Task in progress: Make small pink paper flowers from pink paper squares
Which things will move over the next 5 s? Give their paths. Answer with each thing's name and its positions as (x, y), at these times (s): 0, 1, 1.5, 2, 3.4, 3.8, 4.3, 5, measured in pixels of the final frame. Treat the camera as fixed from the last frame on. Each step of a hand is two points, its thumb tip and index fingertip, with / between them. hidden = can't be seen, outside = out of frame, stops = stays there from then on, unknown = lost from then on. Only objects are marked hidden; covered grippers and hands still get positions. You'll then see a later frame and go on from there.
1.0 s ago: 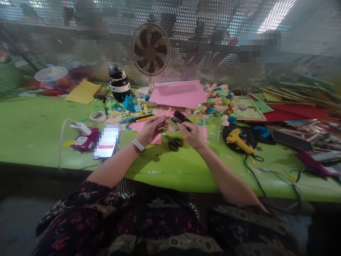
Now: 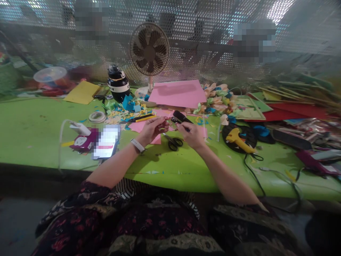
thin pink paper strip: (169, 122) (172, 125) (173, 126) (172, 125) (175, 125) (176, 124) stops
left hand: (167, 118)/(167, 120) (169, 121)/(168, 120) (172, 123)/(170, 122) (171, 122)/(170, 122) (174, 128)/(172, 123) stops
right hand: (176, 124)/(176, 132) (176, 127)/(175, 132) (174, 127)/(174, 134) (173, 129)/(172, 131) (176, 126)/(175, 127) (179, 123)/(180, 125) (181, 119)/(183, 123) (181, 119)/(184, 122)

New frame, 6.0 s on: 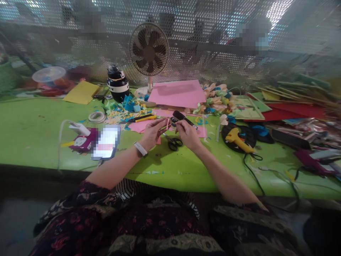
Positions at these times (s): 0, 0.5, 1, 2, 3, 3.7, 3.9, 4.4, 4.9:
thin pink paper strip: (168, 122) (170, 121) (172, 122) (170, 121) (169, 126) (175, 125) (166, 119) (165, 118) (174, 124)
thin blue-handled craft tool: hidden (180, 130) hidden hidden (182, 122) (184, 126) (182, 126) (170, 136) (167, 136)
left hand: (168, 121)/(166, 119) (169, 121)/(166, 122) (169, 121)/(166, 121) (169, 120)/(167, 120) (169, 121)/(165, 124) (176, 129)/(173, 127) (169, 119)/(166, 120) (167, 117)/(164, 120) (174, 126)/(171, 127)
right hand: (176, 123)/(175, 128) (170, 129)/(171, 131) (175, 125)/(175, 130) (175, 125)/(175, 132) (183, 119)/(180, 125) (176, 126)/(176, 127) (175, 127)/(175, 126) (172, 130)/(169, 126) (178, 127)/(175, 126)

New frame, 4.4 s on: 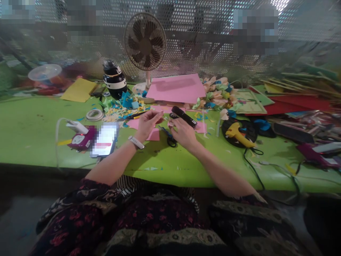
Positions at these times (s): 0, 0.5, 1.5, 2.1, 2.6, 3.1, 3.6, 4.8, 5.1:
yellow hot glue gun: (238, 134) (238, 134) (238, 134) (238, 134) (238, 134) (238, 134) (238, 134) (235, 130) (251, 122)
small pink paper flower: (186, 133) (186, 133) (186, 133) (186, 133) (186, 133) (186, 125) (169, 122) stops
thin pink paper strip: (163, 114) (172, 119) (174, 122) (180, 118) (190, 139) hidden hidden hidden hidden
left hand: (165, 113)/(162, 116) (172, 122)/(170, 123) (173, 125)/(173, 124) (172, 130)/(172, 129) (170, 133)/(172, 132) (175, 133)/(177, 126) (172, 124)/(171, 124) (172, 124)/(167, 124) (172, 124)/(167, 123)
right hand: (171, 126)/(168, 122) (176, 123)/(173, 122) (175, 124)/(171, 123) (180, 119)/(180, 120) (190, 140)/(187, 140) (191, 129)/(189, 129) (174, 123)/(176, 124) (233, 138)/(238, 132) (243, 127)/(245, 125)

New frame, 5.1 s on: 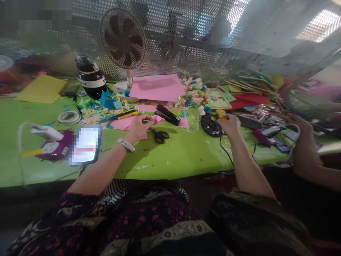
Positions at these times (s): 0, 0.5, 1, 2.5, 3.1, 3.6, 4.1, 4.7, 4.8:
yellow hot glue gun: (222, 115) (177, 107) (166, 115) (166, 115) (165, 115) (165, 115) (165, 116) (173, 110) (180, 106)
small pink paper flower: (156, 119) (152, 113) (149, 113) stops
left hand: (159, 121)/(153, 121) (152, 116)/(147, 118) (149, 116)/(146, 118) stops
right hand: (216, 121)/(218, 119) (171, 116)/(173, 117) (161, 122)/(160, 119) (159, 122)/(161, 120) (159, 122)/(161, 120) (159, 121)/(161, 120) (159, 122)/(159, 119) (167, 116)/(168, 113) (173, 111)/(174, 108)

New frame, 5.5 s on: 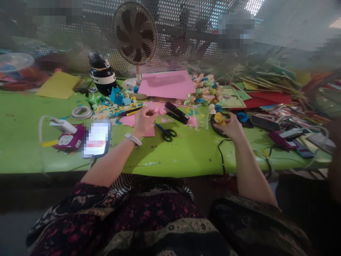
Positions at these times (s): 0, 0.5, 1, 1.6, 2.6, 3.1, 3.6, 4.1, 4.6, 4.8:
small pink paper flower: (156, 110) (157, 111) (159, 112) (165, 112) (168, 116) stops
left hand: (158, 113)/(155, 116) (159, 113)/(156, 116) (163, 112)/(160, 116) (165, 114)/(162, 115) (167, 121)/(166, 119) (168, 121)/(164, 118) (166, 119)/(162, 117) (166, 118)/(162, 117) (166, 118)/(162, 117) (168, 117)/(164, 119)
right hand: (213, 125)/(227, 114) (216, 126)/(220, 121) (182, 138)/(182, 139) (174, 125)/(175, 126) (168, 122)/(170, 123) (168, 123)/(170, 123) (166, 123)/(169, 120) (167, 121)/(167, 120) (167, 121)/(167, 122) (169, 119)/(169, 120)

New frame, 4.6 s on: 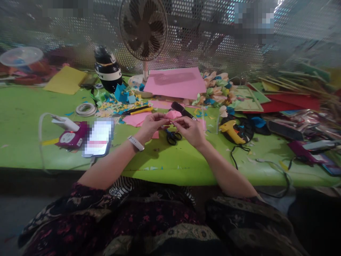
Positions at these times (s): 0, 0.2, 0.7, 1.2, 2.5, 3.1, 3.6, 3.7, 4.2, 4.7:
left hand: (171, 120)/(167, 119) (173, 119)/(169, 120) (175, 124)/(174, 124) stops

